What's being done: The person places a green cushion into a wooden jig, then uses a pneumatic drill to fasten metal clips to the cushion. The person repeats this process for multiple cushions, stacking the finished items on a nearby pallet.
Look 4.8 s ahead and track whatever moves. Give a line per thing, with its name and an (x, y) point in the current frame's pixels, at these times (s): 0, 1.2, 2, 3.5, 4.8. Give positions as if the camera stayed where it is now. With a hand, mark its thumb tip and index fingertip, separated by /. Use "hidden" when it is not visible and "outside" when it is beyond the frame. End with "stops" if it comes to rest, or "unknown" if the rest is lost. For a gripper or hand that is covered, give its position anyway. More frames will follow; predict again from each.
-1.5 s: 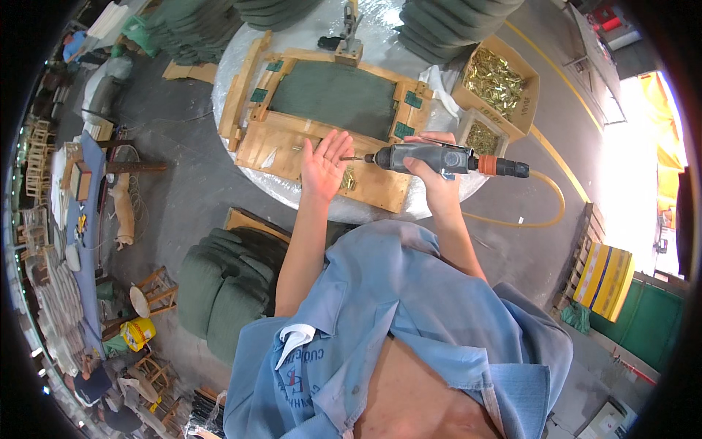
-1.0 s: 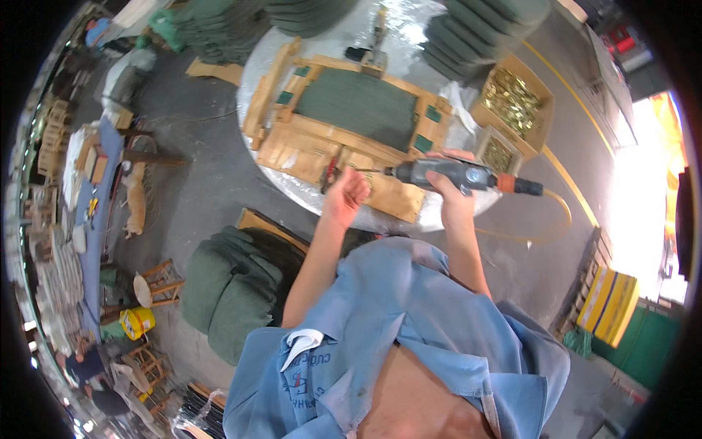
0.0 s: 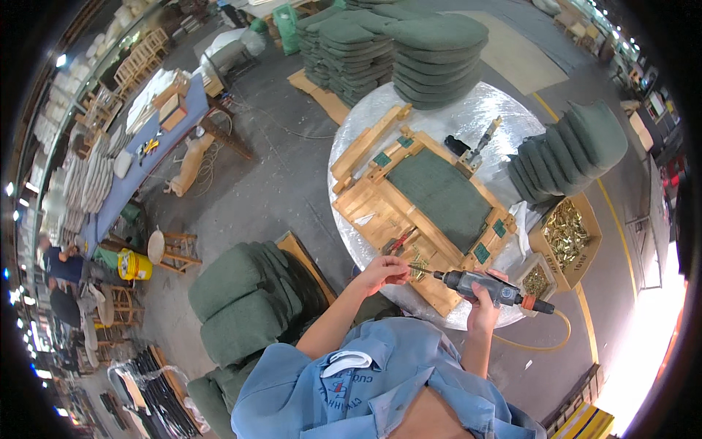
grey pneumatic drill with air hose: (488, 289) (445, 216) (450, 233) (456, 245) (458, 148)
left hand: (404, 265)/(405, 266) (369, 209)/(372, 214) (367, 232)/(366, 237) (402, 187)/(399, 191) (407, 169)/(410, 166)
right hand: (475, 285)/(492, 270) (432, 212)/(449, 200) (433, 230)/(446, 219) (455, 236)/(462, 233) (437, 143)/(454, 134)

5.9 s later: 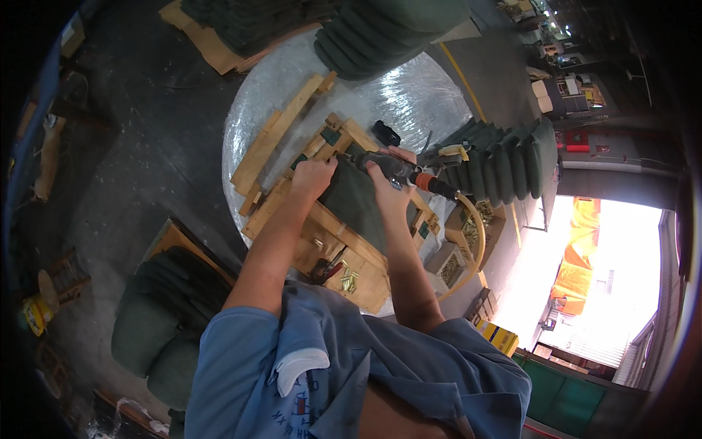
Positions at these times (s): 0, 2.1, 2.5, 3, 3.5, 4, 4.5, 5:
grey pneumatic drill with air hose: (399, 171) (389, 122) (385, 124) (381, 128) (382, 197) (357, 271) (351, 264) (360, 265)
right hand: (370, 163)/(391, 149) (355, 135)/(376, 124) (360, 130)/(375, 117) (361, 133)/(378, 122) (380, 193)/(395, 185) (364, 269)/(362, 251) (349, 263)/(354, 243) (351, 264)/(358, 244)

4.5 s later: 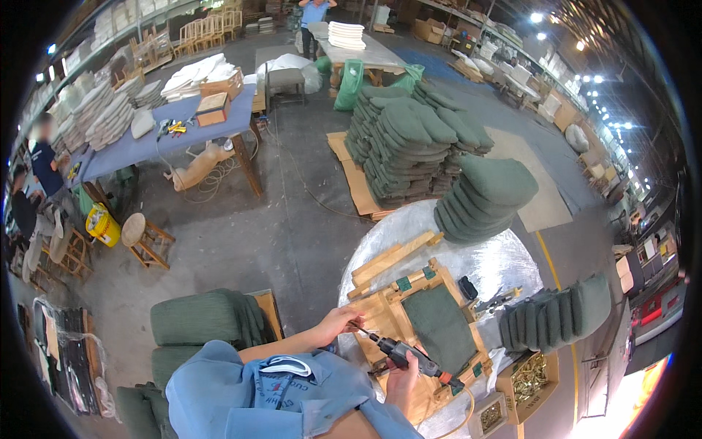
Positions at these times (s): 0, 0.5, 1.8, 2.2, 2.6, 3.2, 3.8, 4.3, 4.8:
grey pneumatic drill with air hose: (411, 358) (418, 358) (416, 362) (419, 364) (439, 359) (473, 296) (469, 286) (468, 286) (463, 279)
left hand: (357, 311)/(364, 315) (358, 309)/(360, 313) (351, 321)/(350, 324) (357, 325)/(357, 327) (373, 300)/(372, 298) (408, 298)/(406, 282) stops
right hand: (411, 353)/(419, 345) (412, 352)/(422, 344) (415, 357)/(422, 348) (422, 360)/(425, 351) (440, 353)/(449, 346) (455, 288)/(472, 285) (451, 280)/(467, 274) (450, 279)/(466, 273) (445, 276)/(460, 268)

